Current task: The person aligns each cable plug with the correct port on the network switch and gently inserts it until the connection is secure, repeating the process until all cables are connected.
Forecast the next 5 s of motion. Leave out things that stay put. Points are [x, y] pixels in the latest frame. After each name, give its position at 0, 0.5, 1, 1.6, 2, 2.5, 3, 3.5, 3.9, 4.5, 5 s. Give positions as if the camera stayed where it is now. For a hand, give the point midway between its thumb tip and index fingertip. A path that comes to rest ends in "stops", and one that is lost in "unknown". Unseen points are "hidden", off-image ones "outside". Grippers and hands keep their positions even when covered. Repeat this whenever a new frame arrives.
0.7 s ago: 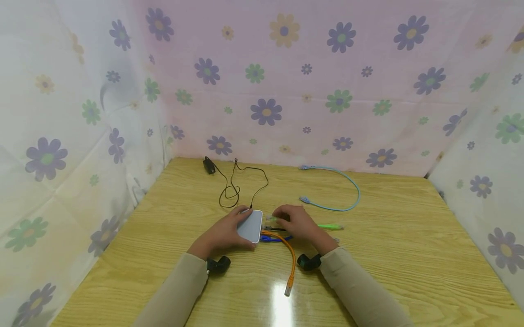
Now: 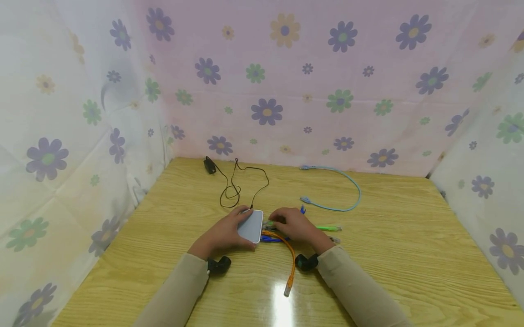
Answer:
green ethernet cable: [318, 228] [318, 227] [319, 227] [322, 224] [324, 225] [325, 225] [324, 223] [324, 224] [301, 229] stops
right hand: [266, 222] [264, 222] [264, 222] [264, 221] [264, 221] [263, 221] [263, 221] [269, 224] [276, 218] [290, 203] [297, 197]

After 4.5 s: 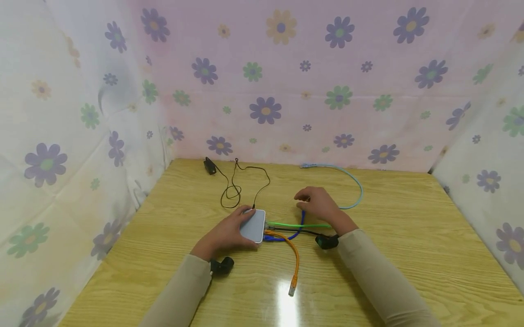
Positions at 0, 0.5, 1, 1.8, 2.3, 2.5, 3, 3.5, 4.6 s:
light blue ethernet cable: [362, 189] [360, 189] [360, 190] [361, 191] [356, 193] [353, 195] [351, 200] [342, 203] [335, 202]
right hand: [290, 202] [298, 196] [304, 197] [305, 201] [301, 200] [298, 201] [290, 203] [280, 210] [272, 217]

